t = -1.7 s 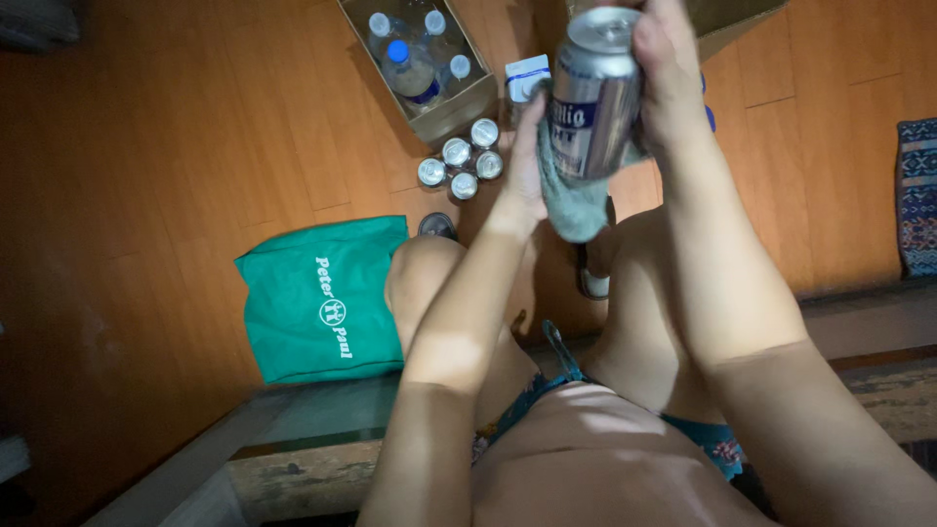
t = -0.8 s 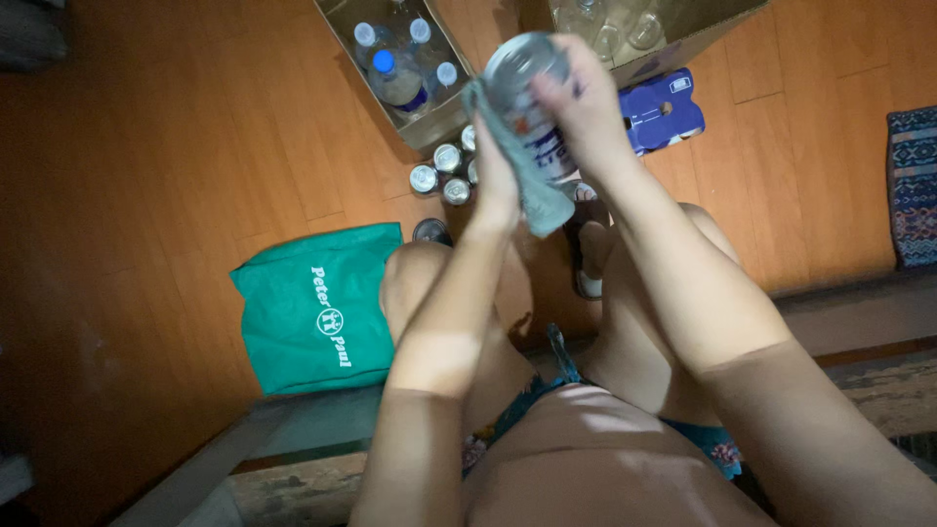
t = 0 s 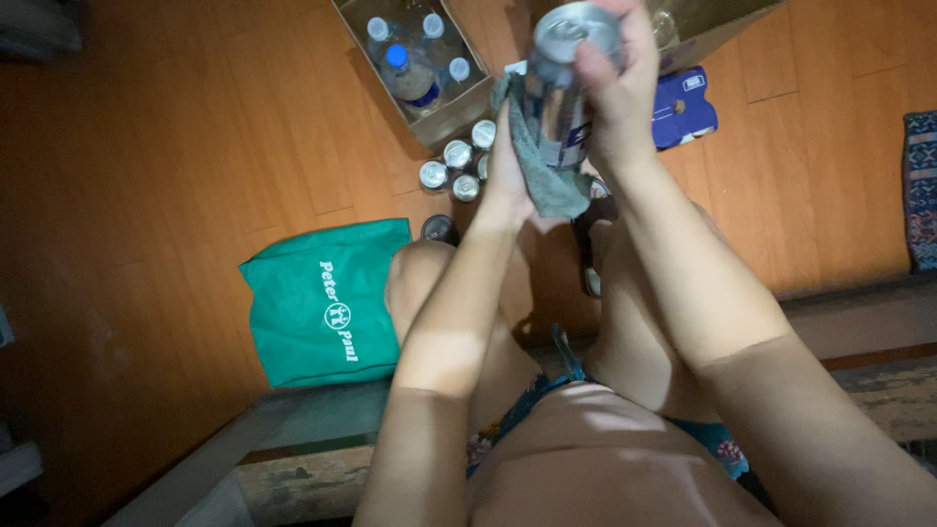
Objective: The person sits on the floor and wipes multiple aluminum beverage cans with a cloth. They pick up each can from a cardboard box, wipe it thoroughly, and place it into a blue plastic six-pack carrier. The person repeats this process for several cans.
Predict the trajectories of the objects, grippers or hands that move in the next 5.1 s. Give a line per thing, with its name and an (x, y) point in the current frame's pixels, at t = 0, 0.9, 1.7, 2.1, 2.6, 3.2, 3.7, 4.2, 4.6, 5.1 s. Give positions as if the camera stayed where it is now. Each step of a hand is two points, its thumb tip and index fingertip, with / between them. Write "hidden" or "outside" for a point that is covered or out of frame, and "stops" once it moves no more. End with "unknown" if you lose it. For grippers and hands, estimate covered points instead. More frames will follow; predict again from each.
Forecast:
silver beer can: (567, 85) (493, 135) (436, 136) (462, 126) (527, 97) (486, 124) (537, 139) (517, 139) stops
gray-green cloth: (545, 168) (496, 181) (422, 128) (459, 105) (498, 177) (480, 157) (370, 134) (372, 159) (375, 152) (427, 122)
blue six-pack carrier: (682, 108) (682, 108) (682, 108) (682, 108) (682, 108) (682, 108) (682, 108) (682, 108) (650, 98) (645, 114)
left hand: (508, 91)/(554, 83) (460, 104)/(499, 93) (404, 100)/(426, 97) (472, 123)/(460, 111) (462, 107)/(517, 110) (471, 104)/(478, 124) (391, 132)/(374, 124) (381, 154)/(370, 146) (384, 148)/(376, 132) (440, 120)/(427, 99)
right hand: (583, 56)/(590, 23) (486, 123)/(510, 67) (472, 161)/(472, 59) (461, 120)/(488, 81) (593, 6)/(602, 27) (498, 116)/(507, 56) (548, 170)/(543, 127) (511, 155)/(530, 129) (573, 149)/(578, 113) (652, 156)/(672, 127)

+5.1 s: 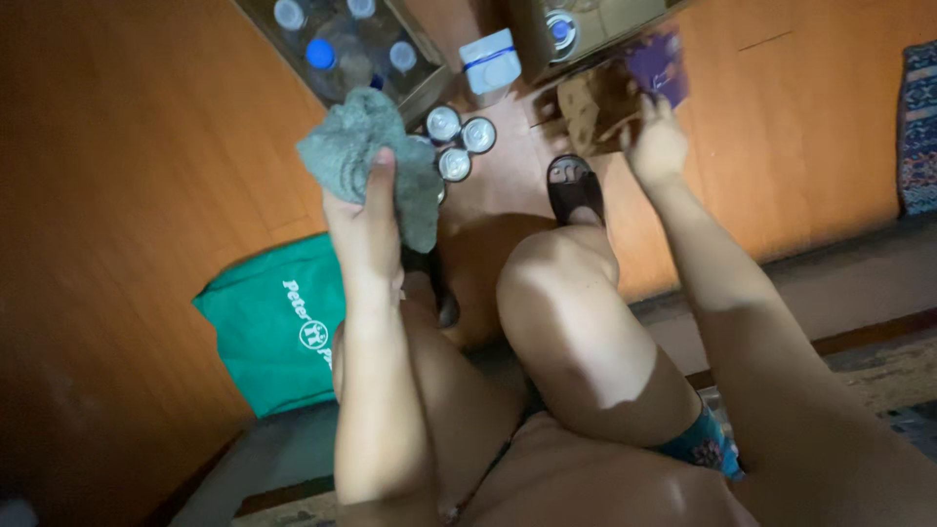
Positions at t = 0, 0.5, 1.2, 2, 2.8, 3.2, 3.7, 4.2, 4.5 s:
gray-green cloth: (369, 158) (482, 127) (458, 250) (415, 267) (422, 157) (407, 142) (401, 134) (506, 124) (703, 156)
blue six-pack carrier: (622, 91) (688, 102) (525, 144) (511, 147) (660, 105) (552, 38) outside (461, 10) (461, 10)
left hand: (384, 155)/(365, 128) (536, 172)/(450, 83) (478, 161)/(470, 143) (442, 158)/(435, 143) (412, 125)/(391, 114) (406, 127)/(383, 112) (407, 128)/(380, 105) (467, 135)/(475, 91) (595, 154)/(591, 117)
right hand: (632, 131)/(652, 97) (816, 125)/(798, 105) (649, 66)/(644, 22) (627, 96)/(601, 41) (700, 126)/(723, 66) unknown

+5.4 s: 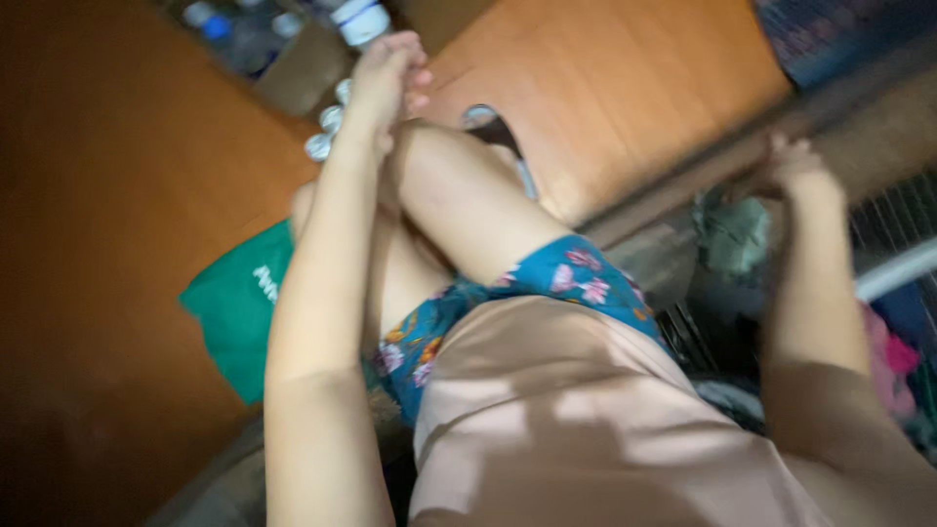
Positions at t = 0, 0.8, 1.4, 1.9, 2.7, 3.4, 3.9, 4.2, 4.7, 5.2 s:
small cardboard box of capped bottles: (261, 47) (261, 47) (261, 47) (252, 9) (236, 4) (207, 13) (127, 26) (235, 10) (561, 19) (596, 27)
left hand: (407, 46)/(414, 36) (329, 158)/(298, 151) (296, 107)/(268, 96) (274, 99)/(259, 80) (274, 70)/(294, 73) (218, 77)/(201, 75) (120, 115)/(83, 87) (169, 97)/(149, 54) (449, 73)/(437, 42) (503, 84)/(495, 65)
right hand: (716, 184)/(755, 133) (400, 108)/(369, 75) (384, 22)/outside outside outside outside outside unknown

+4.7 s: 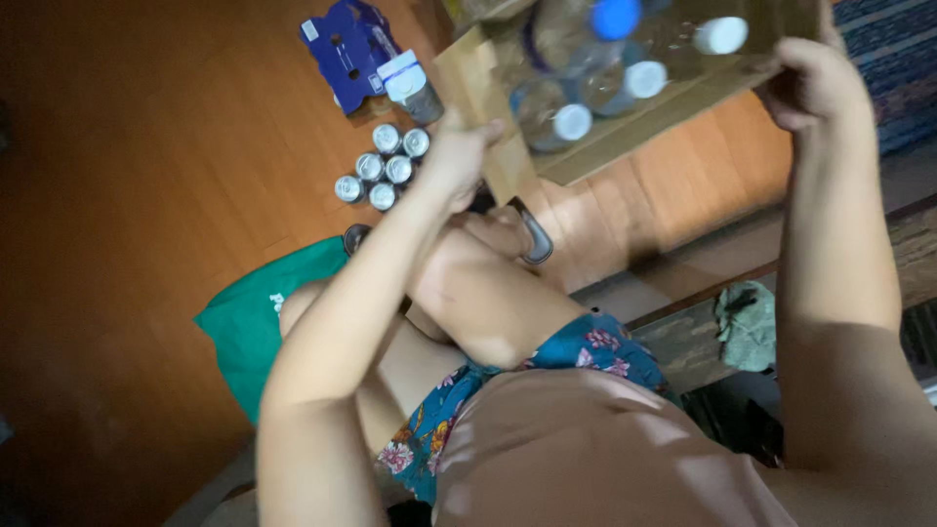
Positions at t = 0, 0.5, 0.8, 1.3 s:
small cardboard box of capped bottles: (622, 81) (649, 77) (620, 54) (610, 39)
left hand: (498, 120)/(487, 86) (546, 122)/(538, 100) (553, 109)/(519, 68) (377, 65)/(346, 47)
right hand: (788, 44)/outside (764, 78)/(776, 29) (700, 64)/(726, 41) (675, 10)/outside

